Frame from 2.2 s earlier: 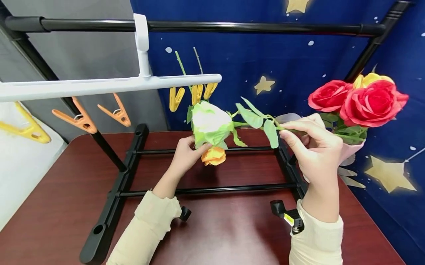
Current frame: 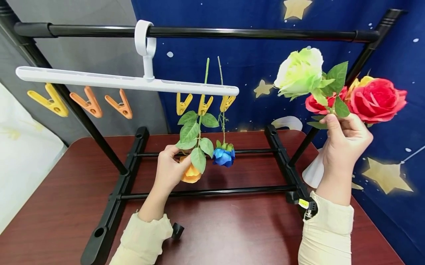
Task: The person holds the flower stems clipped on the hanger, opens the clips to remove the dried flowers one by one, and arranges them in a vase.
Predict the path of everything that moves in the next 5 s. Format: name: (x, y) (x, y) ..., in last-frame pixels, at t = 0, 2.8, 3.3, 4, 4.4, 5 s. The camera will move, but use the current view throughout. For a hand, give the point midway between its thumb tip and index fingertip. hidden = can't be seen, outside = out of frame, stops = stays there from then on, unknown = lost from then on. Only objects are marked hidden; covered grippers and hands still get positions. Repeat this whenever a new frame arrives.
pale green-white rose: (304, 77) hidden (360, 111) (356, 111) stops

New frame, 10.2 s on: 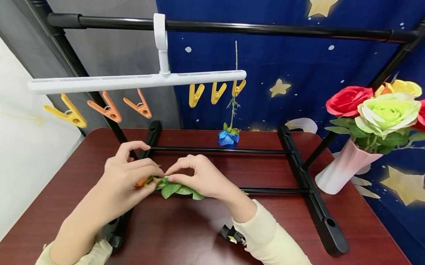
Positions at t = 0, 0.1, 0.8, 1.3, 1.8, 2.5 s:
orange-yellow rose: (158, 183) (162, 183) (180, 177) (199, 170) (245, 150) (292, 123)
left hand: (154, 179) (160, 180) (181, 173) (172, 154) (180, 134) (204, 114)
right hand: (163, 179) (168, 180) (193, 178) (216, 170) (261, 153) (309, 127)

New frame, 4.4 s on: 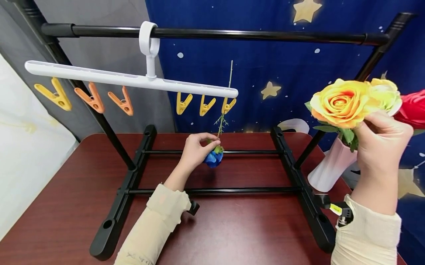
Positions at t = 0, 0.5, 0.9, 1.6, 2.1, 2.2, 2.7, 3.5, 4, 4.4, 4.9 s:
orange-yellow rose: hidden hidden (344, 118) (346, 111) (349, 108) (346, 112) (345, 119) (346, 128) (350, 129) (354, 125) (357, 126)
blue rose: (214, 155) (214, 160) (215, 161) (213, 163) stops
left hand: (215, 141) (217, 144) (218, 145) (216, 148) stops

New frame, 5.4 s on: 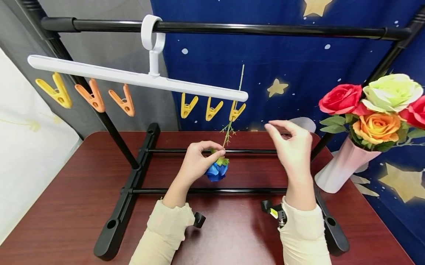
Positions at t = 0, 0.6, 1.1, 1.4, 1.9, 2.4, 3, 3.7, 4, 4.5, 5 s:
blue rose: (217, 169) (217, 169) (218, 169) (217, 169) (209, 168) (209, 173) (210, 178) (212, 186) (211, 187) (214, 189) (220, 188)
white clip hanger: (154, 81) (154, 81) (151, 81) (149, 81) (145, 83) (149, 83) (151, 80) stops
yellow clip: (236, 112) (236, 111) (234, 110) (232, 108) (238, 106) (241, 101) (204, 76) stops
left hand: (221, 151) (221, 152) (221, 152) (219, 151) (212, 151) (213, 159) (217, 167) (222, 177) (223, 178) (226, 179) (228, 170)
right hand: (265, 123) (230, 113) (226, 114) (225, 112) (231, 108) (234, 107) (244, 142) (229, 167) (227, 174) (229, 176) (237, 176)

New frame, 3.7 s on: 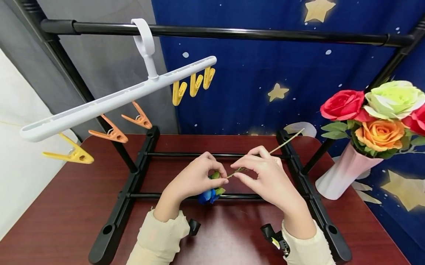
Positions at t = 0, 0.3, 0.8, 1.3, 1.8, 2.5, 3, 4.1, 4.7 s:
blue rose: (212, 191) (211, 193) (214, 195) (220, 194) (232, 195) (252, 187) (271, 165) (316, 135) (332, 132)
left hand: (222, 183) (224, 184) (226, 184) (228, 175) (223, 161) (231, 163) (244, 169) (304, 171) (330, 174)
right hand: (229, 173) (227, 179) (230, 181) (237, 182) (253, 185) (280, 182) (299, 165) (336, 143) (347, 139)

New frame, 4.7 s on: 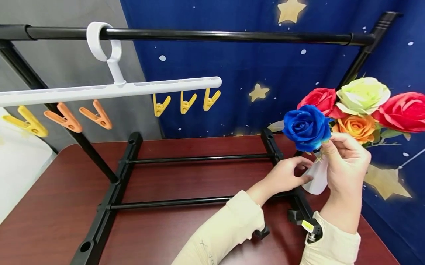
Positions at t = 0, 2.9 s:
blue rose: (307, 130) (387, 128)
right hand: (322, 136) (367, 135)

